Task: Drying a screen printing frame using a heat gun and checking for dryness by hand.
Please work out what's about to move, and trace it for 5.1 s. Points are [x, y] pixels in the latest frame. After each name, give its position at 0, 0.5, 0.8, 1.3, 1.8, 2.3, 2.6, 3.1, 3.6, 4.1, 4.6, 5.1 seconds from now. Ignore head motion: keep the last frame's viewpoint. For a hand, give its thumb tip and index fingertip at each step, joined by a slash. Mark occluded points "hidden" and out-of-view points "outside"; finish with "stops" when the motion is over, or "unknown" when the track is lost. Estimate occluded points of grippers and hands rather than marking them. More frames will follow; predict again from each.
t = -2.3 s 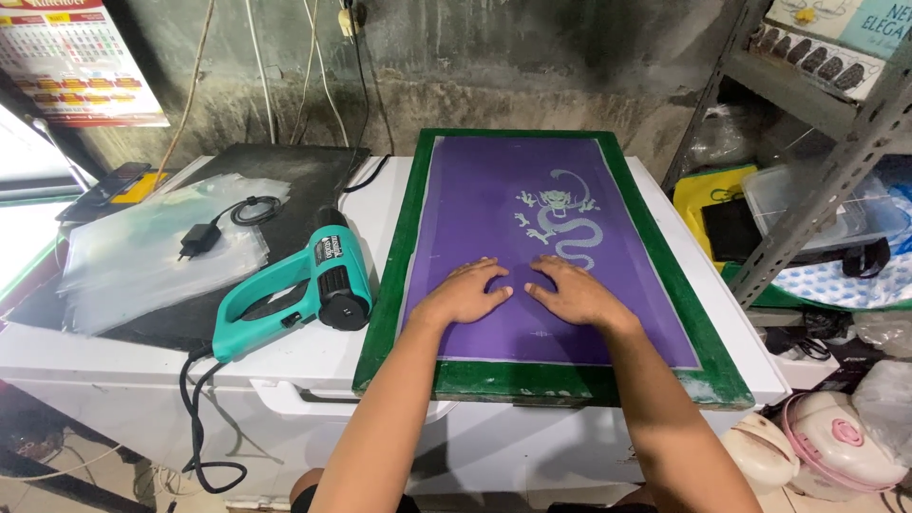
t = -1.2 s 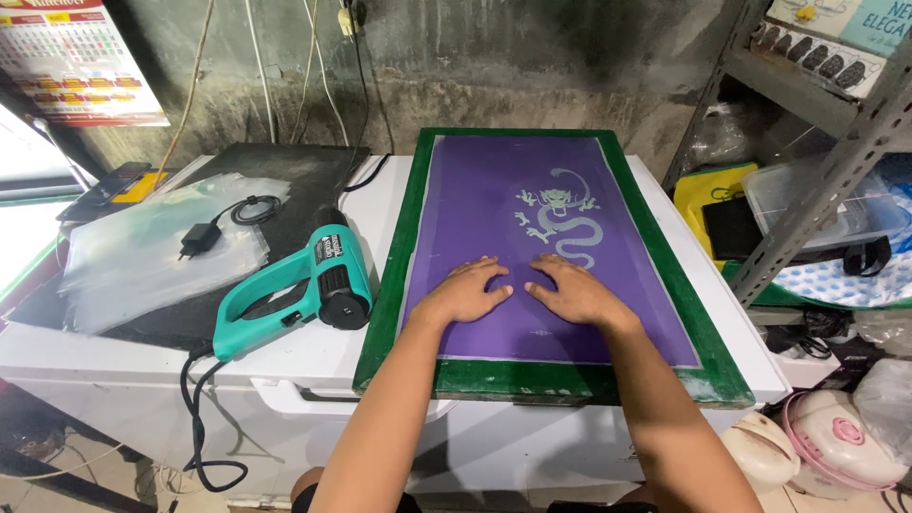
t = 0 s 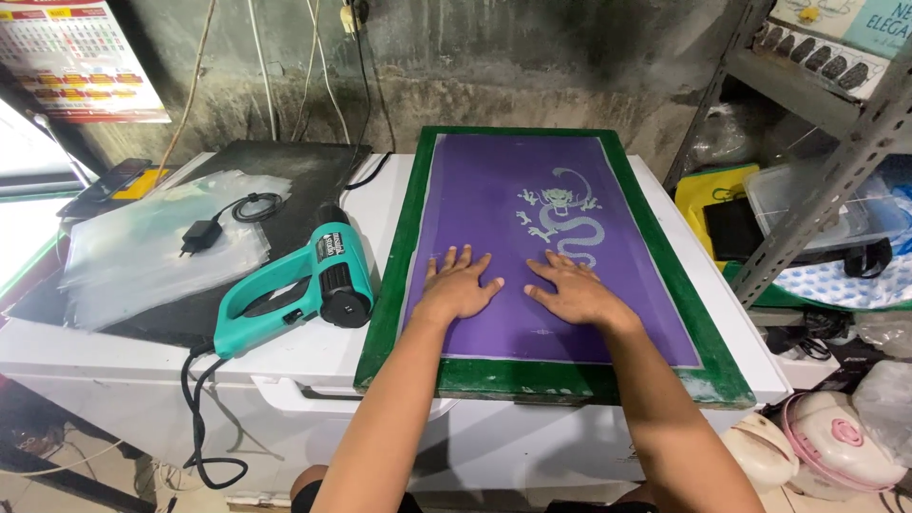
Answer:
left hand: [500, 279]/[488, 258] [505, 277]/[493, 244] [511, 293]/[508, 266] [509, 292]/[508, 267] [508, 292]/[508, 267] [486, 270]/[468, 249] [468, 260]/[435, 236] [492, 273]/[468, 250] [516, 292]/[500, 261] [512, 289]/[500, 261] unknown
right hand: [525, 286]/[528, 263] [535, 272]/[547, 248] [525, 284]/[530, 263] [523, 284]/[532, 263] [558, 270]/[581, 255] [523, 281]/[536, 261] [533, 276]/[554, 255] [541, 270]/[563, 254] [515, 288]/[532, 262] [545, 276]/[555, 257] [563, 272]/[582, 256] [557, 273]/[577, 258]

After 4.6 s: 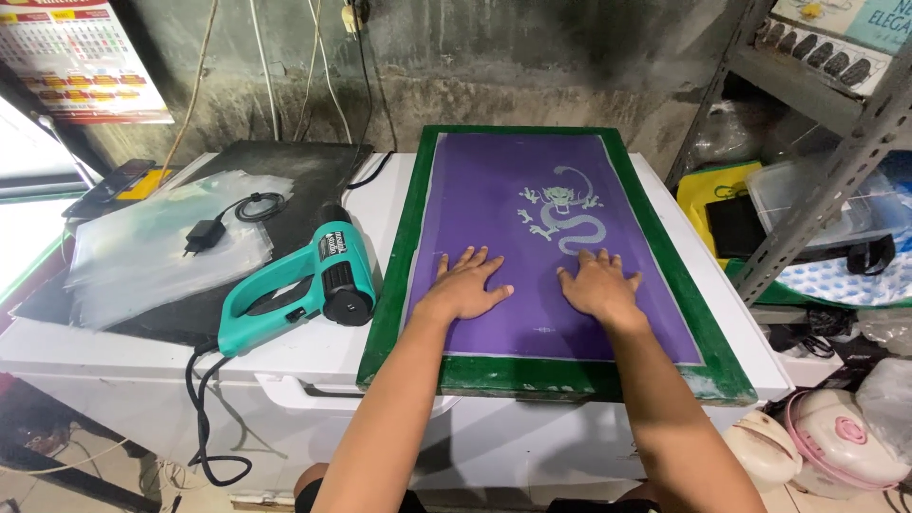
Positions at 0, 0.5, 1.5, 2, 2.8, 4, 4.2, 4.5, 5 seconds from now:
right hand: [563, 270]/[583, 253] [557, 270]/[577, 255] [522, 281]/[531, 262] [546, 275]/[558, 255] [525, 285]/[530, 263] [568, 269]/[589, 254] [544, 277]/[553, 249] [527, 282]/[530, 262] [526, 277]/[529, 253]

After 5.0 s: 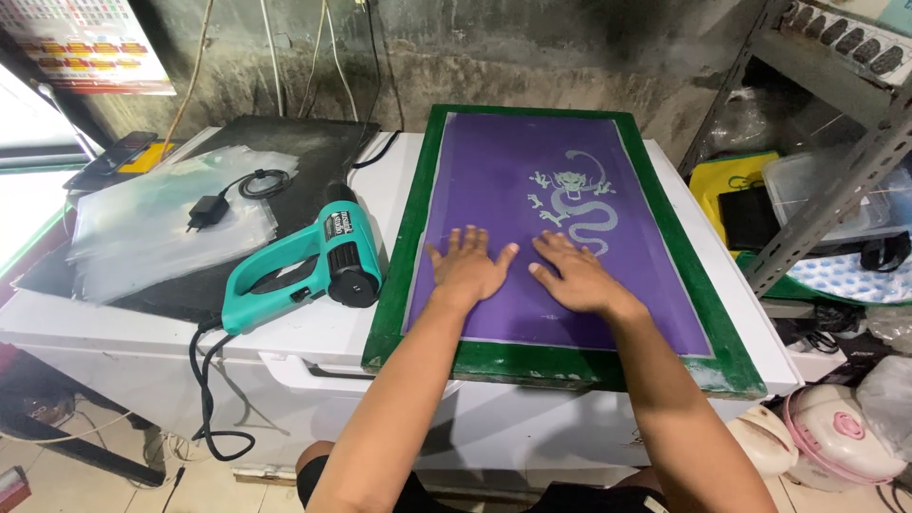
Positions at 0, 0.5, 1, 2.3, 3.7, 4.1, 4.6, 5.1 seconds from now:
left hand: [511, 241]/[484, 234] [541, 268]/[548, 245] [496, 246]/[473, 234] [518, 251]/[502, 217] [507, 243]/[468, 234] [521, 243]/[483, 212] [515, 258]/[499, 237] [486, 255]/[453, 239]
right hand: [532, 263]/[536, 239] [552, 252]/[571, 238] [530, 261]/[524, 247] [545, 254]/[566, 233] [523, 267]/[537, 248] [572, 251]/[601, 235] [545, 257]/[558, 240] [559, 255]/[579, 242]

